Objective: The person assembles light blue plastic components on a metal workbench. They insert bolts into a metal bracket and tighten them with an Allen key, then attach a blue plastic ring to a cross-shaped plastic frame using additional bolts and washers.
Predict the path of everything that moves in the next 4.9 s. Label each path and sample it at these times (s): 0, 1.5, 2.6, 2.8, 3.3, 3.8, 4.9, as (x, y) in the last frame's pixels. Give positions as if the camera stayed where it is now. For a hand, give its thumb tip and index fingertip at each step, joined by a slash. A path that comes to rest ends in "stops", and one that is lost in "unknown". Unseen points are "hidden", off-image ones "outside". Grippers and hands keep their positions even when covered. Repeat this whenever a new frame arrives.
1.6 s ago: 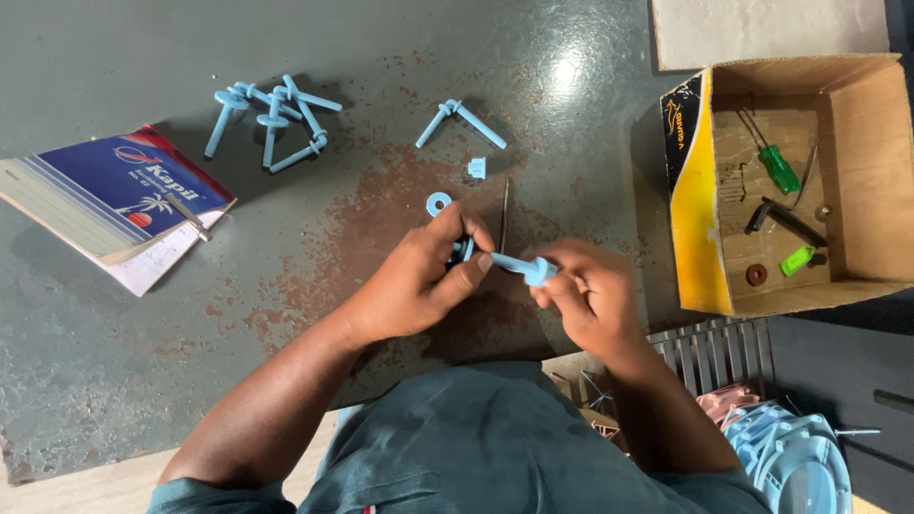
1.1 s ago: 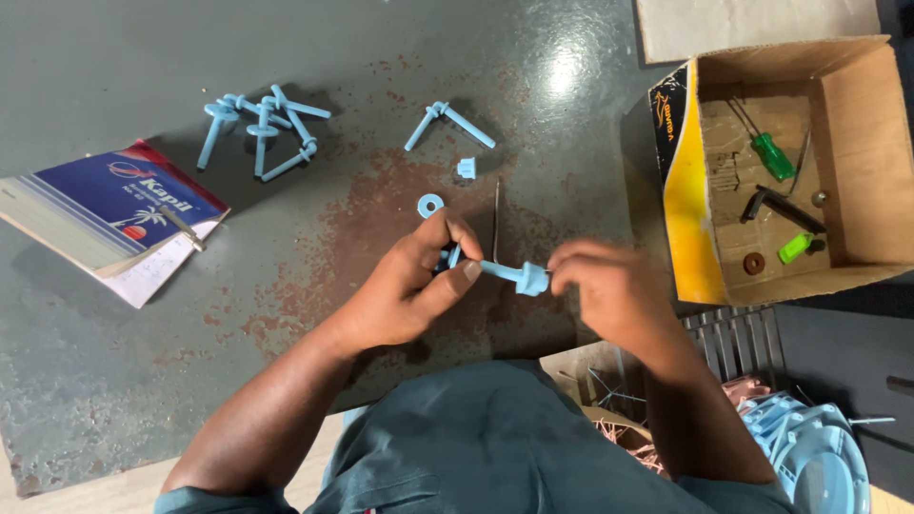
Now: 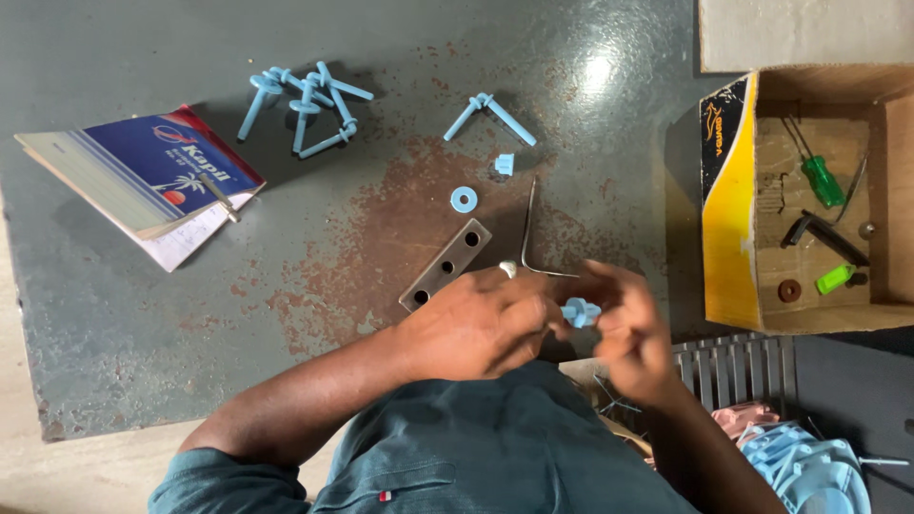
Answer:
light blue L-shaped plastic bolt: (568, 311) outside stops
light blue plastic nut: (581, 311) outside stops
light blue L-shaped plastic bolt: (487, 106) (478, 81) (483, 141) (515, 157) (490, 149) (518, 170) (478, 145)
light blue plastic washer: (463, 198) (463, 198) (521, 144) (503, 145) (456, 148) (486, 165) (449, 143)
light blue plastic nut: (504, 164) hidden (541, 152) (551, 160) (578, 180) (575, 184) (542, 159)
left hand: (541, 343)/(553, 317) (475, 85)/(464, 62) (463, 136)/(464, 140) (497, 152)/(490, 144) (478, 150)/(468, 144) (504, 168)/(501, 161) (472, 140)/(470, 132)
right hand: (587, 352)/(593, 278) (497, 187)/(479, 174) (519, 158)/(519, 126) (501, 170)/(504, 142) (581, 176)/(568, 158) (558, 197)/(575, 181) (589, 216)/(567, 227)

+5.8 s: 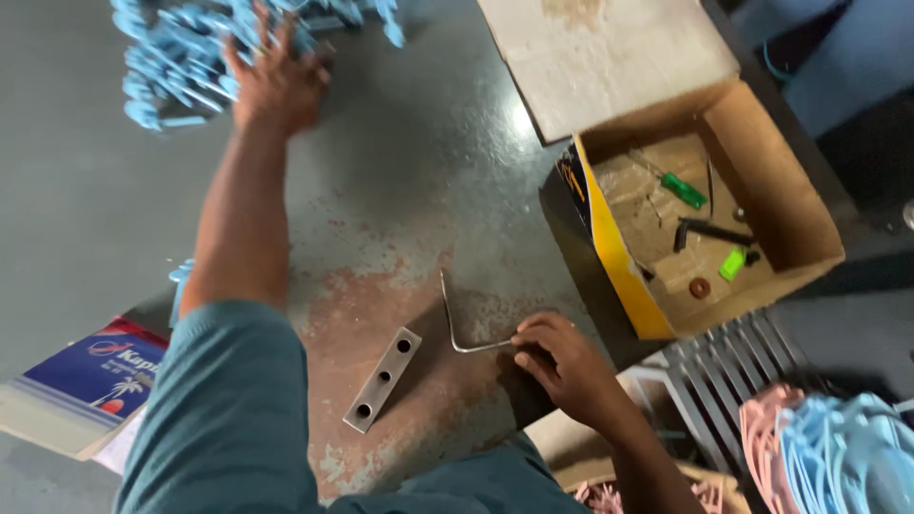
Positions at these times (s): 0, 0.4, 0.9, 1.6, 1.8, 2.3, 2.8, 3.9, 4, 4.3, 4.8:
metal block with three holes: (383, 378) (383, 378) (408, 392) (392, 392) stops
L-shaped metal Allen key: (453, 331) (465, 340) (545, 316) (551, 343) stops
left hand: (324, 73)/(327, 46) (427, 182)/(420, 153) (427, 336)/(422, 325) (545, 406)/(531, 379) (592, 410)/(582, 401) (580, 380)/(576, 375) (532, 356)/(529, 347) outside outside (656, 463)/(643, 451) (773, 436)/(750, 416)
right hand: (517, 357)/(518, 339) (496, 361)/(496, 347) (576, 346)/(575, 340) (645, 393)/(649, 377) (627, 292)/(634, 268) (514, 64)/outside (576, 215)/(602, 110) outside outside outside outside

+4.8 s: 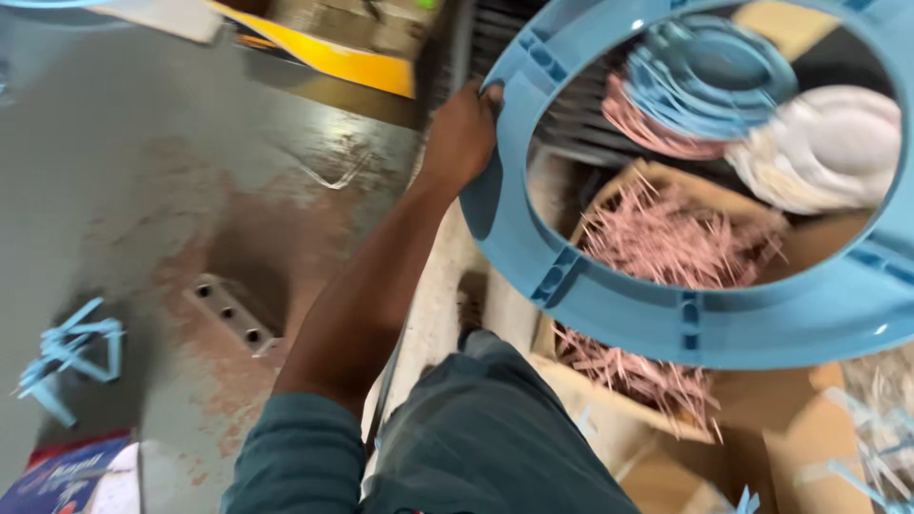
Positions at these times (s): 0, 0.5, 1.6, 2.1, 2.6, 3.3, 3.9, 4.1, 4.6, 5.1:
large light blue plastic seat ring: (707, 164) outside outside outside outside outside outside outside hidden hidden
light blue branched plastic frame: (612, 259) (619, 218) outside (142, 170) (157, 183) (127, 192) (144, 206) (158, 211) (138, 212) (161, 231)
light blue plastic washer: hidden hidden hidden (219, 194) hidden hidden hidden hidden (191, 252) (191, 252)
light blue plastic washer: hidden hidden hidden (236, 146) (278, 195) hidden hidden hidden (220, 234) (220, 234)
light blue nut with metal insert: hidden hidden hidden (213, 164) (236, 186) (226, 199) (238, 200) (238, 200) (237, 209) (248, 215)
light blue nut with metal insert: hidden hidden hidden hidden (201, 228) (209, 244) (213, 242) (208, 244) hidden hidden
light blue L-shaped plastic bolt: hidden hidden hidden (336, 183) (318, 203) (316, 209) (326, 211) (324, 209) (329, 227) (332, 228)
left hand: (490, 89)/(484, 97) outside (248, 80)/(179, 50) (181, 169)/(207, 172) (214, 213)/(218, 212) (242, 243)/(236, 233) (177, 255)/(173, 240) (188, 229)/(183, 220) (261, 256)/(264, 243) (280, 251)/(266, 247)
right hand: (765, 422)/(766, 440) (637, 168)/(639, 188) outside (211, 145)/(177, 131) (244, 198)/(227, 194) (246, 193)/(243, 203) (240, 217)/(252, 213) (230, 208)/(230, 211) (320, 233)/(275, 205) (315, 247)/(293, 230)

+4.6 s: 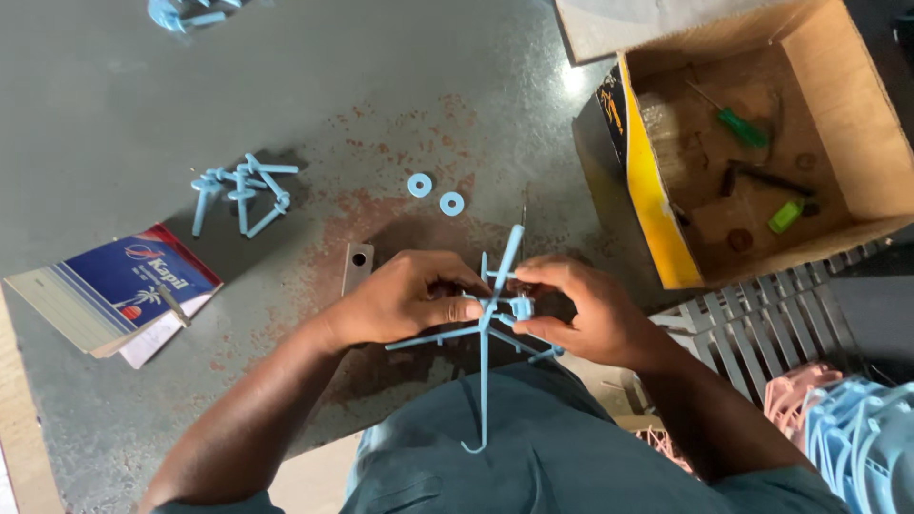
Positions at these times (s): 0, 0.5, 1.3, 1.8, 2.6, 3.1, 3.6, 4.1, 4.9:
light blue branched plastic frame: (486, 323) (488, 330) (495, 334) (479, 337) (498, 333) (509, 306) (516, 263) (515, 267) (517, 295)
light blue nut with metal insert: (521, 307) (519, 313) (466, 195) (434, 123) stops
light blue nut with metal insert: hidden hidden hidden (425, 341) hidden hidden hidden (390, 181) (390, 181)
light blue L-shaped plastic bolt: (547, 351) (535, 355) (516, 361) (520, 368) (547, 355) (561, 348) (556, 310) (545, 258) (688, 317)
light blue L-shaped plastic bolt: hidden hidden hidden hidden hidden (441, 326) (442, 252) (498, 237) hidden
left hand: (479, 319)/(485, 289) (492, 318)/(483, 292) (506, 310)/(500, 299) (476, 343)/(474, 292) (470, 273)/(474, 317) (477, 260)/(474, 267) (460, 180)/(428, 194) (501, 261)/(493, 260) (481, 315)/(486, 297)
right hand: (528, 327)/(528, 276) (512, 331)/(513, 297) (522, 298)/(522, 284) (486, 219)/(481, 192) (480, 327)/(482, 307) (495, 279)/(496, 257) (508, 249)/(508, 227) (542, 269)/(551, 249) (601, 313)/(625, 320)

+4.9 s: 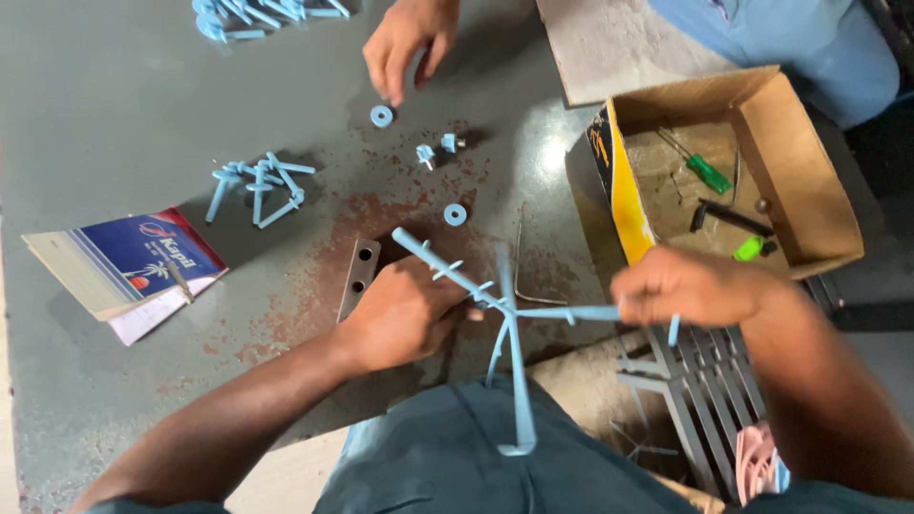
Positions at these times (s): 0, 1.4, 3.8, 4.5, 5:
metal block with three holes: (358, 283) (358, 283) hidden (365, 266) (374, 259)
light blue branched plastic frame: (510, 310) (575, 250) hidden hidden hidden
light blue nut with metal insert: (450, 143) (450, 143) hidden (460, 124) (452, 216)
light blue L-shaped plastic bolt: (671, 326) (466, 153) stops
light blue L-shaped plastic bolt: hidden (548, 206) hidden (492, 201) (492, 201)
left hand: (475, 326)/(481, 310) (548, 246)/(531, 234) (450, 292)/(440, 287) (384, 284)/(350, 253) (370, 247)/(378, 223)
right hand: (587, 331)/(608, 340) (578, 265)/(568, 251) outside (463, 136)/(454, 116) (459, 232)/(457, 209)

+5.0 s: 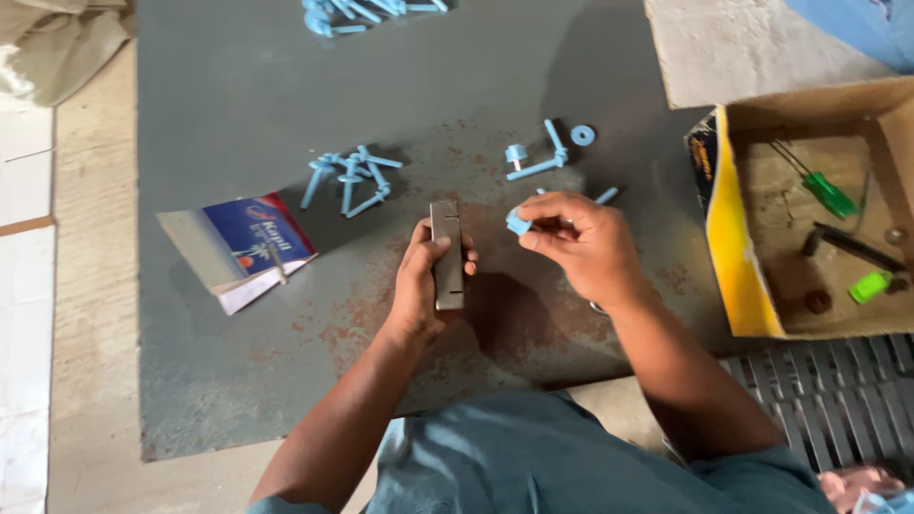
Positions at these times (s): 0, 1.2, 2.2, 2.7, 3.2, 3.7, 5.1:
metal block with three holes: (447, 256) (445, 278) (469, 294) (482, 310) (484, 313) (489, 323) (499, 294)
L-shaped metal Allen key: (594, 306) (583, 296) (571, 307) (535, 296) (517, 305) (538, 325) (558, 246)
light blue nut with metal insert: (518, 221) (459, 235) (487, 289) (498, 300) (500, 300) (513, 309) (531, 299)
left hand: (443, 244)/(451, 223) (443, 235)/(468, 245) (488, 308)/(481, 280) (497, 325)/(484, 292) (501, 326)/(489, 290) (516, 319)/(500, 300) (523, 279)/(522, 287)
right hand: (525, 237)/(525, 216) (557, 374)/(583, 324) (614, 316)/(614, 313) (571, 304)/(578, 302) (537, 321)/(564, 329) (545, 349)/(568, 377) (554, 207)/(555, 210)

